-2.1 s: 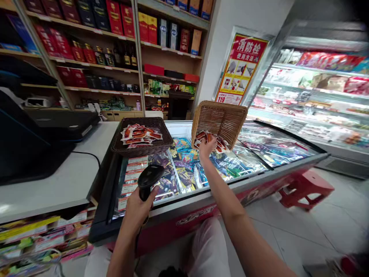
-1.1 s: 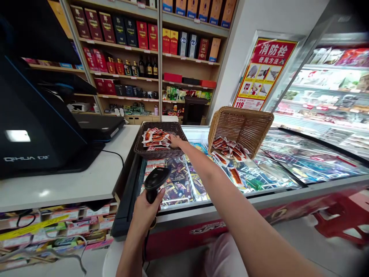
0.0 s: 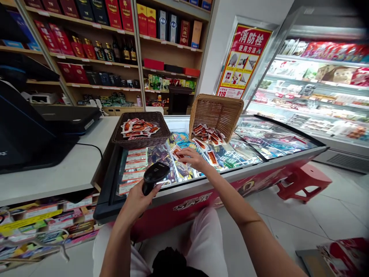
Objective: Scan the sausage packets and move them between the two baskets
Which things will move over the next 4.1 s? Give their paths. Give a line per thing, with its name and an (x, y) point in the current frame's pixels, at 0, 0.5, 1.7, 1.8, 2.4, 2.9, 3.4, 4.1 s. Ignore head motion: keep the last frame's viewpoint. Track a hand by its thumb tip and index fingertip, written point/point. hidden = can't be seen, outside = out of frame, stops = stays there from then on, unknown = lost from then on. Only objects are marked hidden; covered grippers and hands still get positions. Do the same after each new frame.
black handheld barcode scanner: (155, 175) (157, 174) (126, 173) (126, 173) (140, 170) (150, 171) (148, 172) (158, 173)
sausage packet: hidden hidden hidden (143, 132) (167, 138) (179, 155) (181, 151) (183, 155)
left hand: (161, 186)/(153, 191) (165, 185)/(156, 189) (133, 179)/(129, 188) (133, 178)/(130, 186) (149, 177)/(143, 185) (160, 181)/(151, 187) (159, 182)/(150, 187) (166, 183)/(157, 191)
right hand: (181, 160)/(178, 163) (183, 165)/(178, 167) (143, 137)/(143, 134) (144, 137)/(144, 133) (176, 145)/(171, 146) (188, 155)/(191, 155) (181, 148)/(185, 148) (180, 156)/(181, 155)

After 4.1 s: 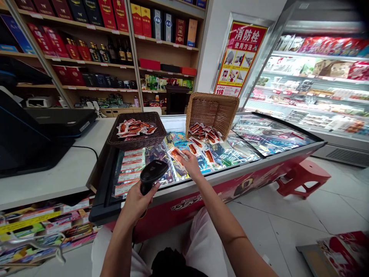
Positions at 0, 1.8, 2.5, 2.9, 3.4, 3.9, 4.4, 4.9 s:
black handheld barcode scanner: (153, 174) (119, 171) (139, 170) (150, 176) (151, 175) (146, 174) (124, 173) (124, 173)
sausage packet: hidden (137, 125) (186, 142) (180, 150) (179, 153) (185, 147) (178, 145) hidden
left hand: (161, 183)/(152, 192) (127, 176)/(125, 187) (150, 177)/(144, 183) (157, 187)/(149, 192) (159, 186)/(150, 191) (154, 183)/(147, 190) (132, 178)/(130, 187) (131, 178)/(130, 187)
right hand: (176, 155)/(177, 155) (145, 119)/(145, 119) (186, 135)/(188, 136) (177, 152)/(178, 148) (177, 156)/(178, 152) (187, 148)/(188, 146) (147, 131)/(148, 129) (143, 126)/(147, 121)

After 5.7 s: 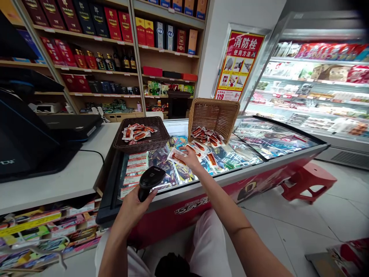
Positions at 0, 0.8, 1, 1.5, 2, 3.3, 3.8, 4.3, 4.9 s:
black handheld barcode scanner: (150, 180) (154, 179) (153, 179) (137, 173) (126, 175) (147, 176) (157, 178) (154, 176) (151, 174)
sausage packet: (178, 157) (182, 160) (188, 154) (192, 137) hidden hidden hidden hidden hidden
sausage packet: hidden hidden hidden hidden (139, 140) (179, 154) (178, 161) (180, 161) (211, 151)
left hand: (158, 191)/(149, 195) (162, 189)/(152, 197) (160, 189)/(152, 196) (145, 180)/(139, 190) (132, 180)/(130, 189) (156, 185)/(148, 195) (164, 188)/(157, 192) unknown
right hand: (174, 155)/(178, 151) (178, 157)/(181, 155) (183, 154)/(186, 153) (187, 136)/(187, 133) (141, 147)/(140, 142) (179, 161)/(178, 157) (187, 168)/(178, 169) (189, 169)/(180, 169) (206, 149)/(210, 148)

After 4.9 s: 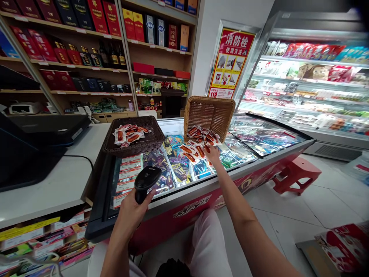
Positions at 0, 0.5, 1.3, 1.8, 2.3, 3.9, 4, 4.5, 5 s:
black handheld barcode scanner: (146, 180) (127, 178) (130, 181) (154, 180) (161, 180) (114, 182) (117, 181) (137, 179) (145, 182)
sausage packet: hidden (139, 134) (157, 134) (185, 158) (190, 160) hidden hidden hidden hidden
sausage packet: hidden hidden hidden hidden hidden hidden (133, 135) (162, 140) (177, 157)
left hand: (155, 189)/(148, 196) (135, 184)/(132, 192) (139, 187)/(135, 196) (162, 190)/(156, 196) (170, 191)/(161, 198) (122, 187)/(119, 196) (126, 187)/(122, 197) (148, 187)/(141, 197) (157, 194)/(148, 201)
right hand: (203, 149)/(207, 148) (139, 137)/(141, 138) (159, 141)/(165, 131) (185, 164)/(187, 157) (191, 168)/(192, 160) (126, 142)/(129, 139) (133, 135)/(133, 135) (163, 142)/(163, 140) (176, 160)/(176, 158)

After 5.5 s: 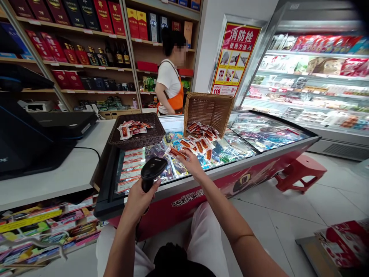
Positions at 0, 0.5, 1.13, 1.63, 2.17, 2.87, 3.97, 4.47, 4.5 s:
black handheld barcode scanner: (153, 171) (158, 168) (142, 155) (126, 157) (127, 159) (142, 164) hidden (127, 156) (126, 156)
sausage packet: (177, 154) (182, 153) (193, 133) hidden hidden hidden hidden hidden hidden
sausage packet: hidden hidden (122, 128) (120, 130) (129, 126) (165, 143) (197, 136) hidden hidden
left hand: (162, 181)/(154, 186) (165, 178)/(158, 182) (151, 162)/(144, 170) (134, 160)/(130, 170) (135, 164)/(131, 174) (149, 172)/(143, 178) unknown
right hand: (176, 156)/(177, 154) (181, 155)/(182, 154) (190, 130)/(192, 127) (123, 135)/(129, 132) (137, 129)/(137, 130) (177, 146)/(175, 147) (199, 137)/(197, 135) (140, 131)/(139, 132) (138, 132)/(137, 132)

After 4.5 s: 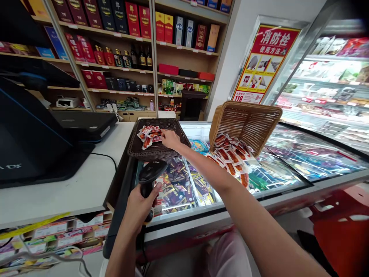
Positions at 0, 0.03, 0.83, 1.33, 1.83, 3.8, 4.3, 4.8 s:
black handheld barcode scanner: (152, 174) (150, 174) (160, 175) (189, 189) (189, 194) hidden (185, 187) (197, 189)
sausage packet: (158, 138) (156, 138) (179, 138) (216, 166) (218, 177) hidden hidden hidden
sausage packet: hidden hidden hidden hidden hidden hidden (209, 156) (226, 167)
left hand: (163, 182)/(155, 191) (161, 182)/(154, 191) (173, 185)/(164, 191) (202, 205)/(187, 206) (203, 214)/(187, 213) unknown
right hand: (163, 138)/(162, 139) (160, 138)/(159, 138) (186, 134)/(192, 140) (228, 175)/(222, 179) (233, 187)/(226, 189) unknown

